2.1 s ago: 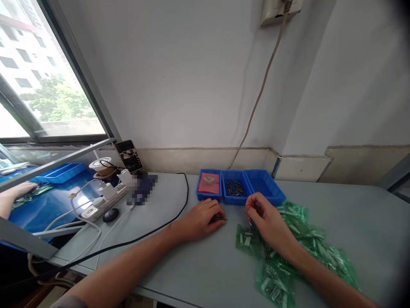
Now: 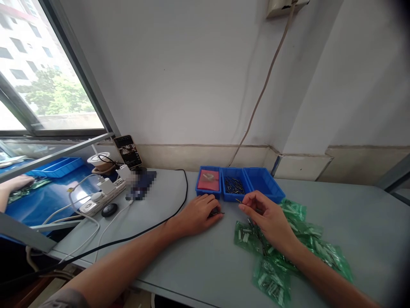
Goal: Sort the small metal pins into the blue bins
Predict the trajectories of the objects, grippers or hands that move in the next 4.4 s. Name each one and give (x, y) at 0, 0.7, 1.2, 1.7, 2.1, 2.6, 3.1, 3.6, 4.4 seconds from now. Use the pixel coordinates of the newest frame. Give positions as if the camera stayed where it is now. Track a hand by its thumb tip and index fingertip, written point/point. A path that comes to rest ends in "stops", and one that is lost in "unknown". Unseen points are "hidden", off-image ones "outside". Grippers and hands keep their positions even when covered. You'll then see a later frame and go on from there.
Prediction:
small metal pin: (239, 201) (247, 204) (247, 195) (243, 200) (241, 204) (238, 209) (231, 217) (233, 214) (236, 209)
right hand: (239, 202)/(245, 206) (245, 193)/(250, 209) (249, 193)/(244, 193) (252, 219)/(255, 224) (247, 209)/(249, 212) (245, 206)/(237, 204) (242, 218)/(226, 217) (240, 211)/(229, 208) (242, 207)/(232, 206)

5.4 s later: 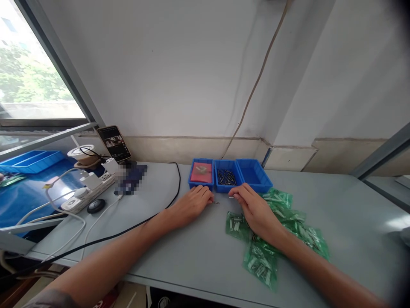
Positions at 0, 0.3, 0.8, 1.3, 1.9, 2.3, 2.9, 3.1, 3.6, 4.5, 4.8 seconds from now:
bunch of small metal pins: (213, 202) (215, 201) (211, 202) (205, 198) (204, 197) (205, 197) (212, 196) (212, 196) (212, 197) (208, 195) (204, 202)
small metal pin: (231, 197) (226, 203) (226, 205) (226, 207) (225, 209) (225, 210) (224, 210) (224, 211) (224, 212) (233, 195) (238, 199)
left hand: (211, 200)/(210, 205) (212, 201)/(215, 202) (215, 202)/(214, 203) (215, 199)/(211, 200) (214, 197)/(211, 198) (213, 198)/(213, 192) (213, 200)/(216, 194) (214, 200)/(216, 195) (212, 198)/(215, 196) (212, 197)/(214, 193) (207, 192)/(214, 193)
right hand: (238, 193)/(229, 197) (234, 201)/(224, 204) (232, 202)/(223, 204) (233, 203)/(221, 202) (232, 205)/(218, 201) (231, 206)/(217, 201) (231, 206)/(217, 203) (231, 207)/(217, 205) (231, 207)/(216, 203) (234, 191)/(227, 193) (237, 187)/(231, 192)

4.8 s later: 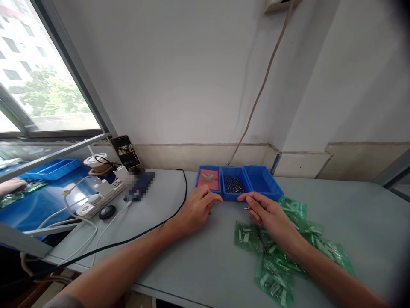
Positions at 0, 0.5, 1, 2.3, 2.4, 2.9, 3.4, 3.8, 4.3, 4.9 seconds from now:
small green plastic bag of pins: (245, 236) (245, 236) (245, 236) (245, 236) (245, 236) (239, 233) (234, 229) stops
small metal pin: (246, 208) (245, 196) (249, 194) hidden hidden hidden hidden hidden hidden hidden
left hand: (214, 200)/(221, 201) (217, 202)/(220, 203) (219, 206)/(214, 203) stops
right hand: (245, 195)/(238, 201) (245, 196)/(240, 196) (250, 193)/(244, 196) (247, 197)/(242, 188) (244, 202)/(241, 200) (239, 227)/(253, 232) (250, 220)/(267, 230) (251, 221)/(253, 226) (247, 219)/(250, 223) (250, 209)/(252, 211)

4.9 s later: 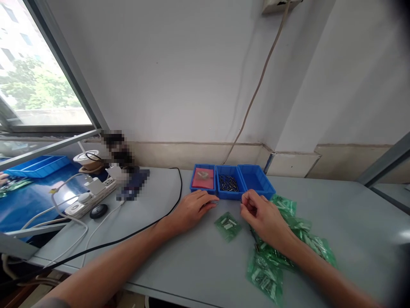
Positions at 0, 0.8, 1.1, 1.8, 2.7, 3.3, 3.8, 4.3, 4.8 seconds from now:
bunch of small metal pins: hidden hidden hidden hidden (200, 213) (199, 214) (208, 221) hidden hidden
small metal pin: (242, 204) (235, 200) (234, 198) (237, 193) stops
left hand: (214, 206)/(218, 201) (213, 205)/(218, 200) (212, 203)/(219, 200) (213, 203)/(216, 195) (207, 194)/(208, 194) (210, 196)/(211, 198) (212, 202)/(212, 203) (221, 224)/(220, 212) (217, 215)/(216, 214)
right hand: (243, 207)/(245, 209) (240, 203)/(243, 208) (239, 199)/(240, 204) (241, 194)/(240, 205) (240, 197)/(240, 206) (240, 197)/(240, 205) (239, 197)/(238, 201) stops

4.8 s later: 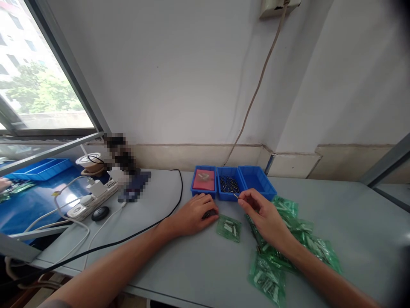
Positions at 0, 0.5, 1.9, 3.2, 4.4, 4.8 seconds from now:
small green plastic bag of pins: (229, 228) (229, 228) (229, 228) (227, 211) (224, 210) (223, 211)
right hand: (239, 198)/(239, 202) (241, 197)/(238, 201) (239, 197)/(238, 197) (233, 213)/(229, 210) (229, 216)/(227, 215) (229, 215)/(228, 217)

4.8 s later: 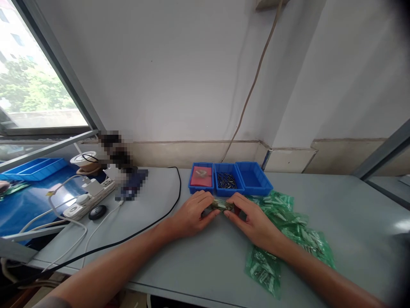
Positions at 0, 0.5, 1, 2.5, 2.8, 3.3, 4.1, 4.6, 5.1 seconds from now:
right hand: (226, 210)/(226, 213) (226, 210)/(227, 213) (228, 210)/(228, 213) (227, 215)/(227, 217) (228, 214)/(227, 218) (229, 205)/(227, 198) (229, 206)/(232, 213) (230, 209)/(229, 211) (228, 205)/(228, 211)

